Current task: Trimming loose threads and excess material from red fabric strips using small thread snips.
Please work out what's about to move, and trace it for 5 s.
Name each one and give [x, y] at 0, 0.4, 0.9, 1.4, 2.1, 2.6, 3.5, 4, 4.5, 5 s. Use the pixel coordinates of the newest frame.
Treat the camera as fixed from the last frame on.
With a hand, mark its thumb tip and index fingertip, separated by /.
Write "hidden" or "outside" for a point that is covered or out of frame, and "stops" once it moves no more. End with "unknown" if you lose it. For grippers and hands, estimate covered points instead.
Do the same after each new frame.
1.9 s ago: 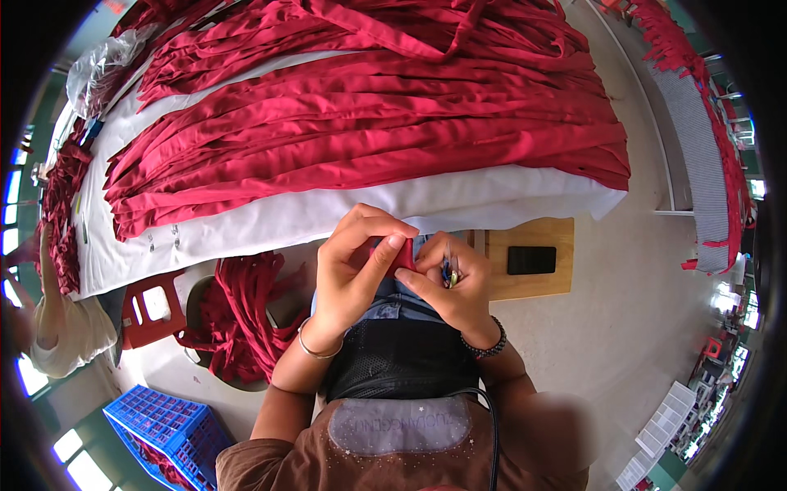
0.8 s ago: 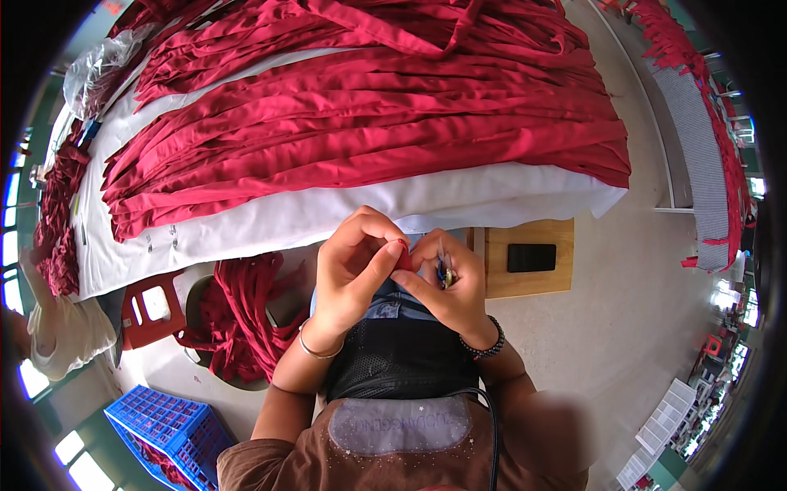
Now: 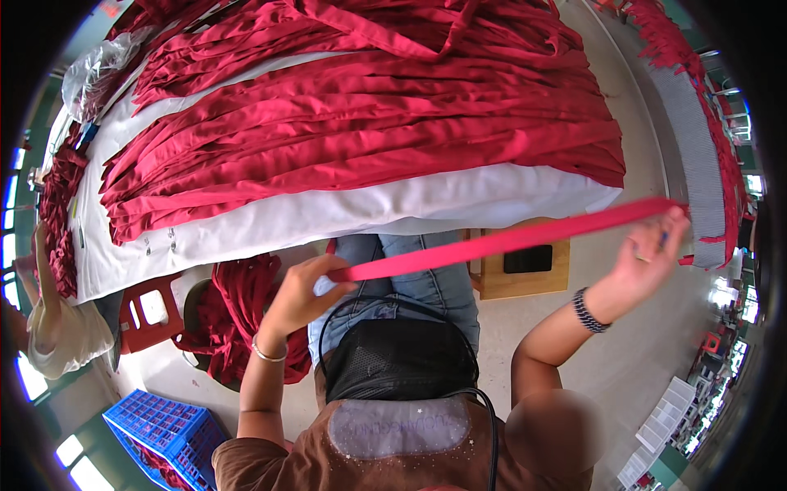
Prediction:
small thread snips: [664, 237] [691, 233] [722, 227] [617, 121] [602, 197] [585, 145] [492, 126] [518, 119] [523, 113] hidden
red fabric strip: [498, 243] [407, 260] [518, 243] [461, 214] [422, 207] [274, 180] hidden hidden hidden hidden
left hand: [353, 289]/[345, 270] [394, 308]/[382, 297] [290, 303]/[270, 281] [287, 275]/[268, 264] [234, 289]/[231, 274] [114, 219]/[111, 220] [110, 192]/[100, 176] [250, 126]/[239, 39] [342, 57]/[341, 27] [523, 100]/[527, 90]
right hand: [686, 225]/[675, 213] [418, 254]/[417, 239] [721, 196]/[721, 194] [587, 104]/[598, 89] [587, 165]/[588, 159] [566, 129]/[567, 123] [499, 111]/[515, 110] [529, 109]/[540, 114] [531, 103]/[543, 111] [514, 87]/[524, 97]

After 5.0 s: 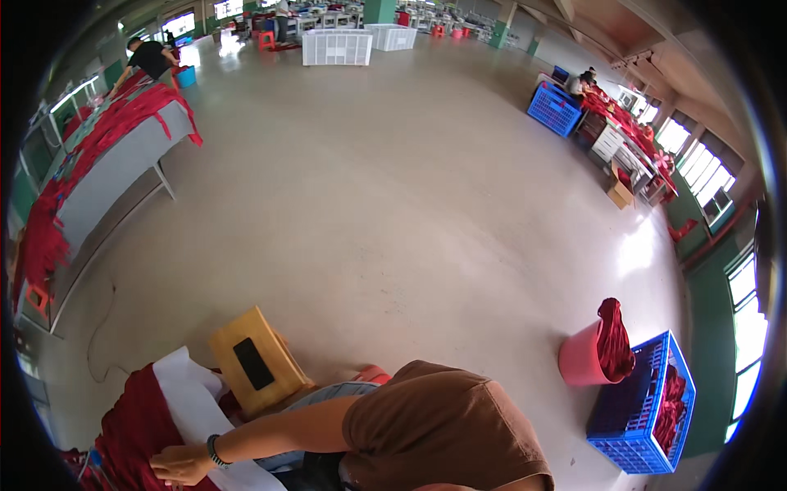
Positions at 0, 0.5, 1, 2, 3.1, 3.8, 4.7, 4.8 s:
small thread snips: hidden hidden hidden [178, 456] [176, 451] hidden [137, 429] [133, 429]
left hand: [165, 443]/[157, 441] outside unknown
right hand: [171, 485]/[169, 475] [171, 482]/[169, 476] [154, 450]/[156, 451] [167, 451]/[169, 451] [159, 443]/[164, 446] outside [139, 447]/[142, 440] [134, 447]/[136, 438]

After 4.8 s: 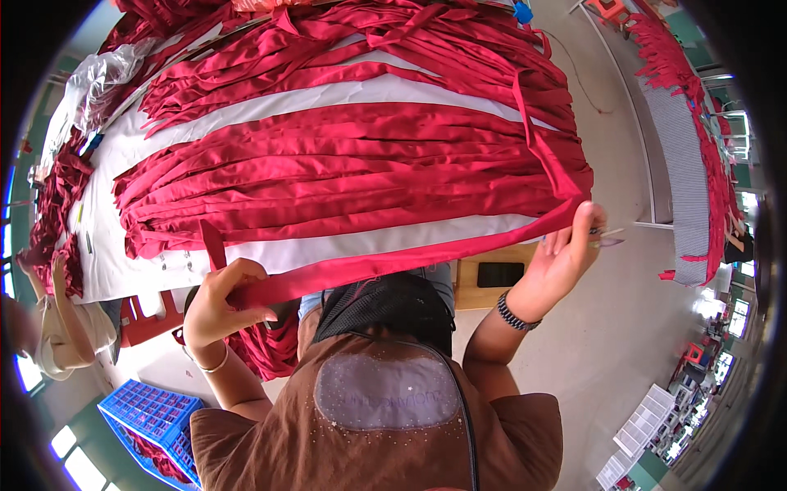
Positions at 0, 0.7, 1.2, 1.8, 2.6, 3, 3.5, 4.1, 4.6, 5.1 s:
small thread snips: [603, 237] [430, 221] [455, 197] [524, 200] [516, 156] [524, 212] [456, 250] [447, 260] [444, 255] [446, 268]
red fabric strip: [418, 257] [379, 180] [404, 192] [426, 215] [388, 198] [359, 207] [423, 182] [429, 188] [432, 191] [435, 194]
left hand: [273, 315]/[259, 281] [345, 273]/[350, 276] [358, 284]/[352, 283] [355, 274]/[350, 260] [303, 286]/[296, 245] [318, 282]/[322, 217] [366, 263]/[335, 192] [372, 245]/[342, 187] [372, 251]/[350, 197] [374, 244]/[338, 198]
right hand: [586, 202]/[587, 210] [396, 221]/[397, 220] [399, 201]/[415, 199] [485, 176]/[499, 193] [491, 131]/[496, 148] [460, 180]/[506, 158] [381, 240]/[405, 228] [391, 238]/[405, 235] [394, 239]/[404, 241] [397, 242]/[395, 229]

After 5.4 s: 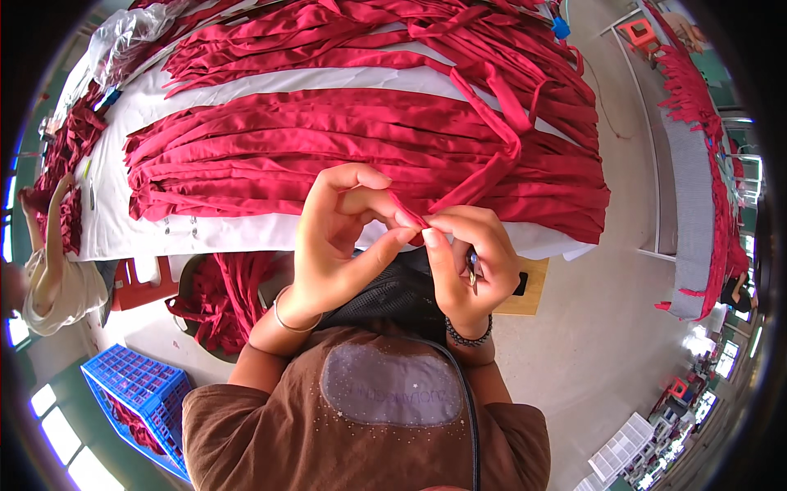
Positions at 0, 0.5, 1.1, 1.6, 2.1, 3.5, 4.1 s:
small thread snips: [472, 270] [429, 263] [454, 253] [437, 264] [424, 258] stops
red fabric strip: [473, 187] [467, 185] [456, 183] [452, 187] [454, 186] [456, 187] [458, 193]
left hand: [406, 234]/[381, 177] [387, 209]/[381, 203] [392, 232]/[400, 222] [390, 239]/[405, 232] [392, 240]/[406, 234] [392, 244]/[399, 236] [398, 247]/[399, 243]
right hand: [428, 231]/[438, 220] [398, 244]/[411, 234] [442, 260]/[436, 230] [445, 267]/[431, 245] [438, 274]/[429, 245] [436, 270]/[431, 250] [427, 262]/[427, 245]

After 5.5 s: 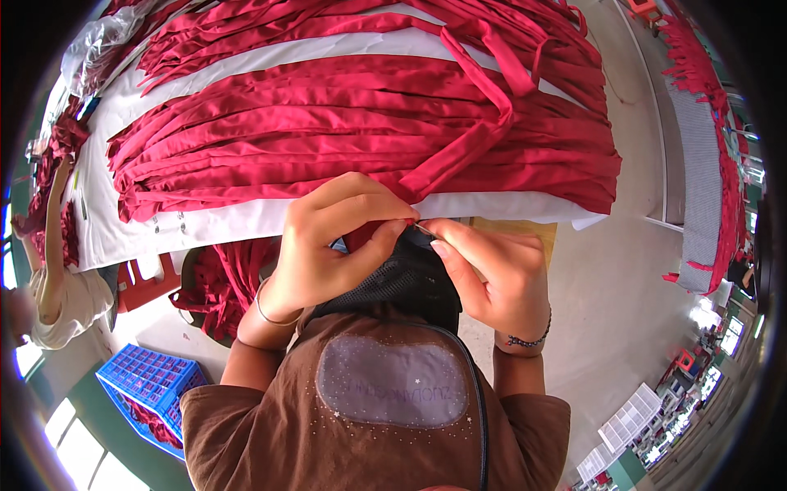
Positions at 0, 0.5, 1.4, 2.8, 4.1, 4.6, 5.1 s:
small thread snips: [427, 231] [430, 232] [436, 234] [441, 243] [441, 211] [434, 218] [434, 279]
red fabric strip: [455, 155] [463, 154] [462, 160] [454, 160] [461, 152] [465, 156] [450, 188]
left hand: [392, 222]/[405, 212] [398, 205]/[403, 198] [396, 221]/[407, 225] [402, 233]/[407, 224] [411, 218]/[411, 210] [408, 217]/[406, 212] [382, 238]/[382, 232]
right hand: [443, 243]/[440, 230] [411, 281]/[407, 274] [415, 242]/[443, 209] [440, 251]/[453, 243] [448, 211]/[447, 215] [451, 215]/[448, 219] [384, 267]/[409, 255]

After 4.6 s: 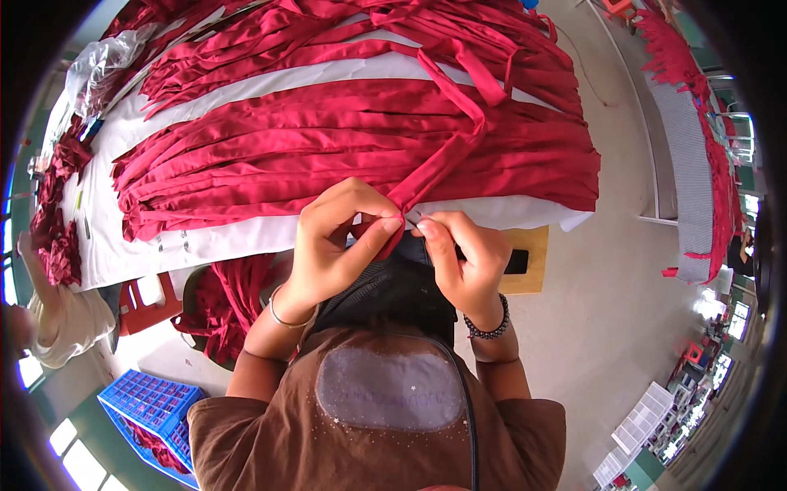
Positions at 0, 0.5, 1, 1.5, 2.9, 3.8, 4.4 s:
small thread snips: [417, 221] [421, 277] [478, 227] [459, 176] [497, 171] [441, 186] [473, 195]
red fabric strip: [440, 162] [427, 191] [414, 202] [418, 165] [399, 141] [406, 149] [408, 145]
left hand: [393, 222]/[390, 217] [369, 240]/[369, 235] [333, 268]/[343, 278] [361, 227]/[365, 235] [406, 169]/[413, 137] stops
right hand: [431, 216]/[430, 222] [373, 269]/[396, 256] [466, 216]/[465, 198] [425, 171]/[440, 159] [463, 163]/[461, 164] [436, 194]/[458, 170] [444, 191]/[468, 174]

